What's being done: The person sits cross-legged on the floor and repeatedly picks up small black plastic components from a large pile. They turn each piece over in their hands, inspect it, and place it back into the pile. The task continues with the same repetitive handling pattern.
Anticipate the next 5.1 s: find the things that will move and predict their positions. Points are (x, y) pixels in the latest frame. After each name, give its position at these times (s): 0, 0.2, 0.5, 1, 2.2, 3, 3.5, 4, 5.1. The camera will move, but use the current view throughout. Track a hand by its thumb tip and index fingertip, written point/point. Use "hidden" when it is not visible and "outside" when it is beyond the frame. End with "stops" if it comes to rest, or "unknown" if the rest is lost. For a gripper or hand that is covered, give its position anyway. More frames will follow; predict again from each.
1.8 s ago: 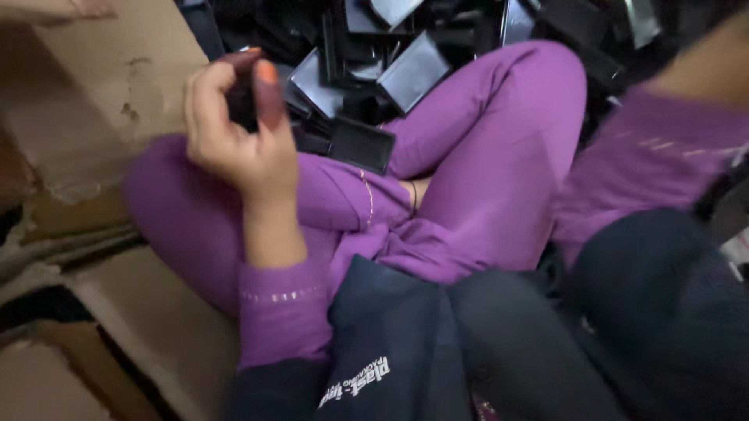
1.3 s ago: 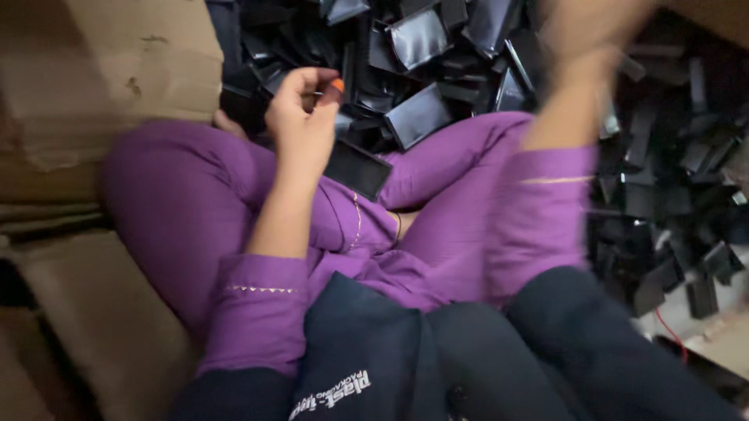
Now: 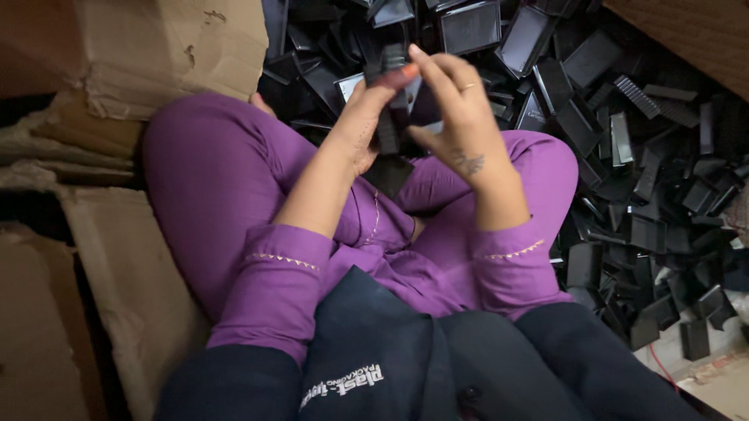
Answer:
black plastic tray piece: (384, 115) (383, 102) (378, 117) (382, 133) (409, 160) (412, 155) (410, 140) (347, 102) (399, 95)
black ribbed plastic piece: (399, 88) (465, 68) (429, 74) (400, 88) (443, 154) (455, 156) (481, 150) hidden hidden
left hand: (404, 68)/(408, 65) (363, 61)/(381, 54) (335, 55)/(414, 63) (348, 56)/(402, 67) (437, 129)/(447, 125) (447, 160)/(446, 133) (429, 135)/(431, 112) (306, 74)/(343, 83) (408, 112)/(392, 68)
right hand: (415, 133)/(421, 46) (442, 96)/(495, 29) (451, 98)/(473, 61) (405, 123)/(423, 72) (489, 75)/(451, 97) (539, 94)/(469, 122) (622, 120)/(550, 114) unknown

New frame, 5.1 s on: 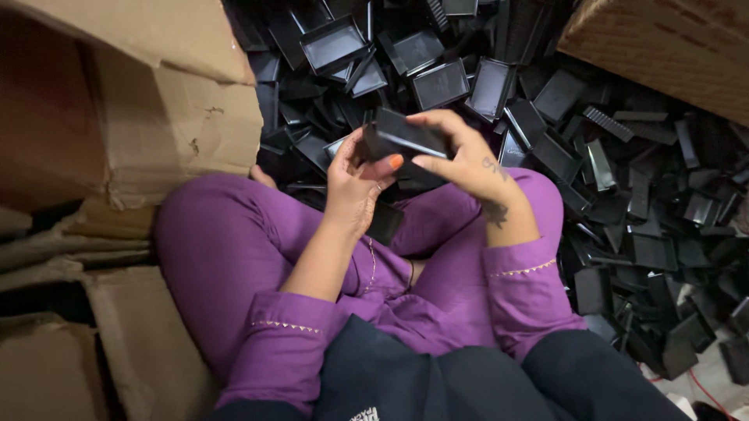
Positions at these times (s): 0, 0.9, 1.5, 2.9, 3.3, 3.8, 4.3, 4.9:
black plastic case piece: (411, 134) (405, 151) hidden hidden hidden hidden hidden hidden
black embossed plastic piece: hidden hidden hidden (415, 141) (410, 141) (378, 162) (382, 143) (513, 164)
black plastic tray piece: hidden hidden hidden (380, 189) (382, 205) (379, 214) (381, 214) (400, 222)
left hand: (393, 163)/(375, 127) (375, 161)/(363, 132) (376, 157)/(376, 151) (389, 146)/(390, 129) (365, 148)/(386, 136) (362, 151)/(358, 138) (392, 154)/(388, 153) (374, 153)/(397, 177)
right hand: (419, 157)/(418, 119) (405, 191)/(393, 132) outside (450, 140)/(422, 126) (447, 132)/(431, 116) (397, 176)/(392, 140) (403, 165)/(402, 128) (586, 107)/(572, 123)

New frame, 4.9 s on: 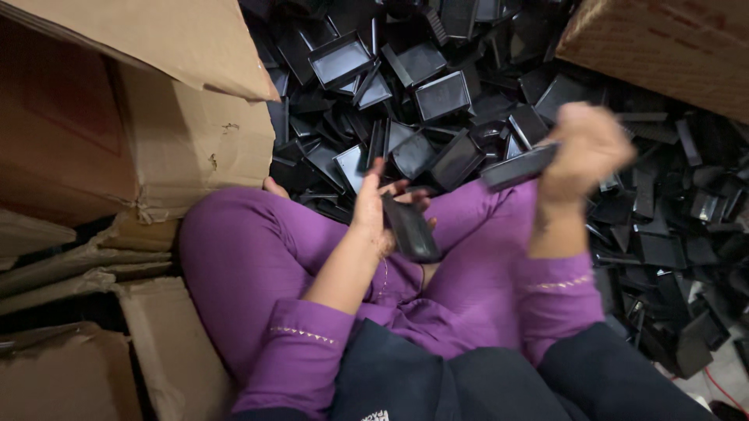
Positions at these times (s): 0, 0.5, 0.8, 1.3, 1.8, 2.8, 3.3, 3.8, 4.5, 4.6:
black plastic tray piece: (410, 228) (393, 207) (393, 174) (404, 181) (390, 173) (393, 172) hidden hidden hidden hidden
black ribbed plastic piece: hidden hidden hidden hidden (422, 53) (413, 173) outside hidden hidden hidden
left hand: (382, 161)/(405, 184) (373, 170)/(387, 169) (374, 159)/(377, 166) (390, 172)/(366, 158) (374, 170)/(355, 160) (413, 193)/(398, 136) (403, 171)/(390, 152) (421, 195)/(415, 185) (401, 188)/(393, 177) (392, 178)/(379, 166)

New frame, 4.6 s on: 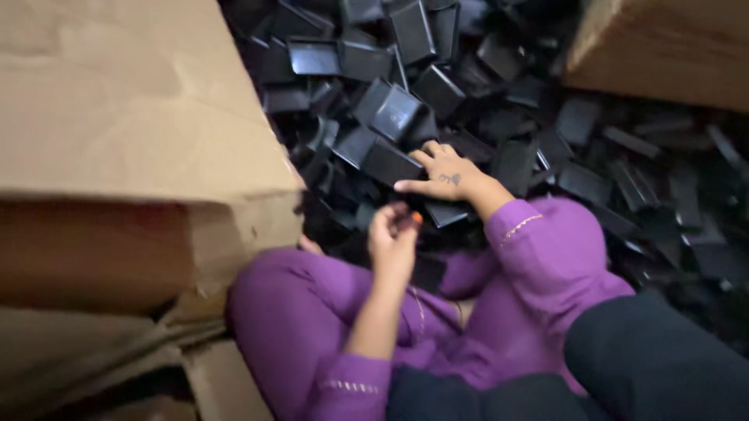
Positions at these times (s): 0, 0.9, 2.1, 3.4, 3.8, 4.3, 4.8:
black plastic case piece: hidden (442, 177) (416, 193) hidden hidden hidden hidden
black curved plastic piece: hidden hidden hidden hidden (438, 95) (402, 188) (418, 198)
left hand: (417, 219)/(403, 208) (380, 203)/(383, 199) (404, 210)/(404, 188) (345, 212)/(374, 205) (380, 202)/(387, 201) (421, 201)/(386, 168) (423, 224)/(399, 171)
right hand: (406, 188)/(416, 163) (459, 186)/(464, 173) (436, 216)/(427, 191) outside (433, 117)/(455, 82) (418, 229)/(423, 189) (440, 232)/(427, 188)

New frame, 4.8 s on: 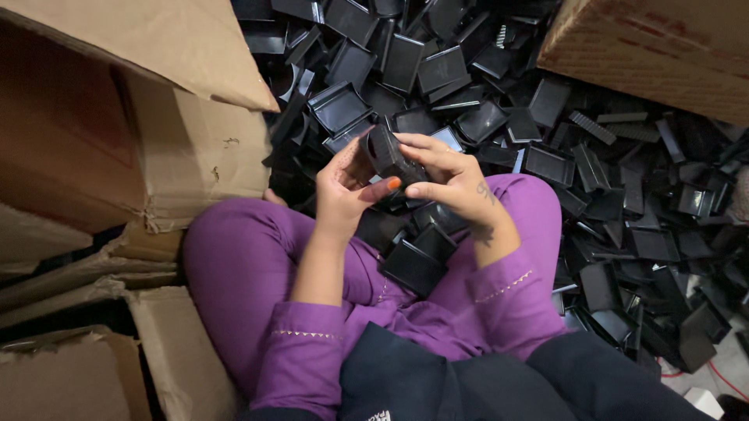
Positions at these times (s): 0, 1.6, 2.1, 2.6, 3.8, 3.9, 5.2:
black curved plastic piece: hidden hidden hidden (513, 44) (399, 165) (398, 170) (423, 224)
left hand: (395, 186)/(375, 131) (340, 181)/(338, 178) (361, 207)/(356, 202) (366, 203)/(360, 197) (355, 163)/(376, 150) (357, 162)/(376, 154) (427, 193)/(440, 188)
right hand: (410, 195)/(401, 149) (498, 28)/(509, 28) unknown

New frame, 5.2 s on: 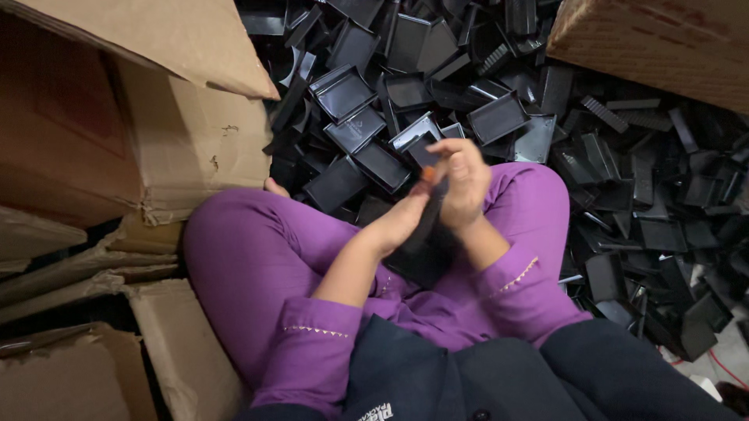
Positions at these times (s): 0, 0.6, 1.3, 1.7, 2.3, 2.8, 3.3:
black curved plastic piece: (427, 214) (382, 191) hidden hidden hidden hidden hidden
black plastic tray piece: hidden hidden hidden hidden (376, 149) (398, 186) (388, 190)
black ribbed plastic piece: hidden hidden hidden hidden (417, 143) (410, 151) (407, 129)
left hand: (432, 182)/(445, 177) (351, 146)/(358, 154) (382, 158)/(382, 156) (395, 173)/(387, 167) (393, 153)/(369, 129) (394, 155)/(397, 134) (369, 152)/(370, 134)
right hand: (455, 157)/(435, 149) (393, 199)/(405, 206) (516, 1)/outside (442, 41)/(475, 10) (416, 161)/(421, 121) (441, 181)/(444, 122) (423, 160)/(423, 130)

